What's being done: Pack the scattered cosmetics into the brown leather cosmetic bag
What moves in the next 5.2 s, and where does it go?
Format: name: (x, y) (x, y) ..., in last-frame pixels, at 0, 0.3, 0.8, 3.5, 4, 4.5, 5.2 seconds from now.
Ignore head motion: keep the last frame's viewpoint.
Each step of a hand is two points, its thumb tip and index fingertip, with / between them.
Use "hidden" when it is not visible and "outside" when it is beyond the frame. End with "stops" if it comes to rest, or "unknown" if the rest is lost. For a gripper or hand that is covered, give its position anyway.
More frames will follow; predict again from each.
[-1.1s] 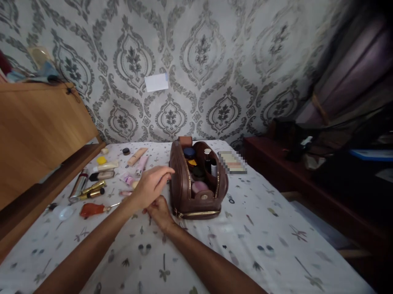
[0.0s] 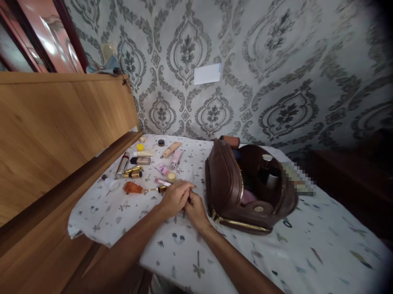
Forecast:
small cream jar with gold lid: (142, 140) (142, 140) (142, 140) (152, 130) (185, 171) (194, 182) (192, 183)
left hand: (188, 189)/(196, 190) (180, 183)/(187, 183) (174, 181)/(178, 177) (156, 129)/(156, 129) (189, 165)/(187, 164) (193, 177)/(195, 180) (192, 177)/(190, 182)
right hand: (181, 196)/(182, 201) (179, 193)/(180, 200) (178, 191)/(177, 199) (181, 188)/(176, 197) (186, 186)/(188, 181) (188, 184)/(190, 184) (187, 186)/(192, 183)

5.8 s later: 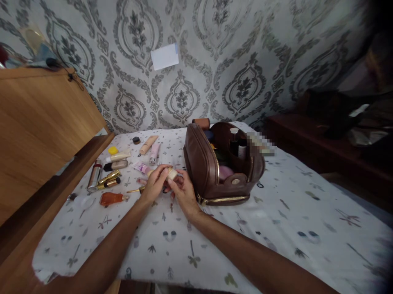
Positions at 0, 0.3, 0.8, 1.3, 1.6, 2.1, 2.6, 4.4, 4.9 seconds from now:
small cream jar with gold lid: (172, 173) (171, 174) (171, 173) (173, 172) (173, 172) (173, 172) (172, 173) (229, 195) (230, 180)
left hand: (169, 168)/(173, 169) (169, 168)/(174, 174) (168, 168)/(173, 167) (170, 170)/(173, 165) (169, 169)/(172, 166) (169, 170)/(173, 165) (171, 170)/(172, 167) (223, 181)/(218, 155) unknown

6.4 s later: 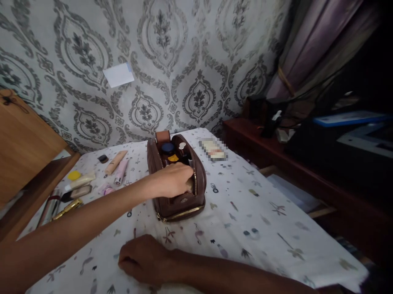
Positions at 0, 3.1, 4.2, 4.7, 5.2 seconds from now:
left hand: (187, 186)/(186, 185) (171, 184)/(177, 182) (177, 187)/(177, 188) (149, 159)/(151, 168) (74, 212)/(78, 214)
right hand: (122, 266)/(121, 268) (121, 267)/(120, 268) (122, 267)/(121, 268) (124, 263)/(122, 271) (121, 268)/(121, 279)

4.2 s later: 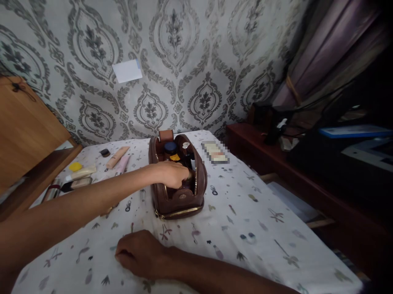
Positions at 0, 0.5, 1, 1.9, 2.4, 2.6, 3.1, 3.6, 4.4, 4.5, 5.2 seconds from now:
gold rose-shaped makeup brush: (107, 212) (107, 212) (107, 212) (106, 206) (117, 198) (117, 200) (117, 197) (116, 200) (113, 203) (111, 201) (130, 165)
left hand: (177, 185)/(177, 187) (154, 154)/(155, 164) (74, 202)/(77, 204) (105, 209)/(110, 203) (104, 195)/(113, 189) (103, 198)/(113, 191) (102, 197)/(112, 193) (106, 198)/(112, 194) (106, 202)/(110, 195) (103, 199)/(107, 193) (117, 162)/(120, 159)
right hand: (117, 259)/(116, 260) (120, 255)/(117, 264) (116, 261)/(115, 271) (111, 230)/(115, 230) (116, 213)/(121, 213) (114, 214)/(122, 218) (116, 211)/(120, 219) (115, 212)/(121, 222) (123, 206)/(124, 219) (125, 203)/(125, 219) (127, 200)/(124, 218)

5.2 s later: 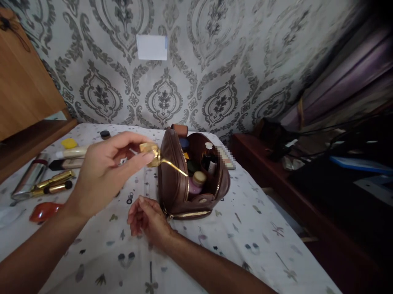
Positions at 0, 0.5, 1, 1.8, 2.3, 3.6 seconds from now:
gold rose-shaped makeup brush: (156, 156) (208, 149) (217, 156) (212, 163) (209, 167) (209, 167)
left hand: (154, 151)/(152, 147) (214, 149)/(209, 151) (220, 159)/(213, 156) (209, 166)/(211, 165) (210, 152)/(208, 155) (101, 169)/(106, 170)
right hand: (141, 195)/(132, 213) (142, 195)/(131, 215) (138, 201)/(134, 222) (134, 205)/(137, 223) (139, 200)/(129, 219) (128, 201)/(125, 217)

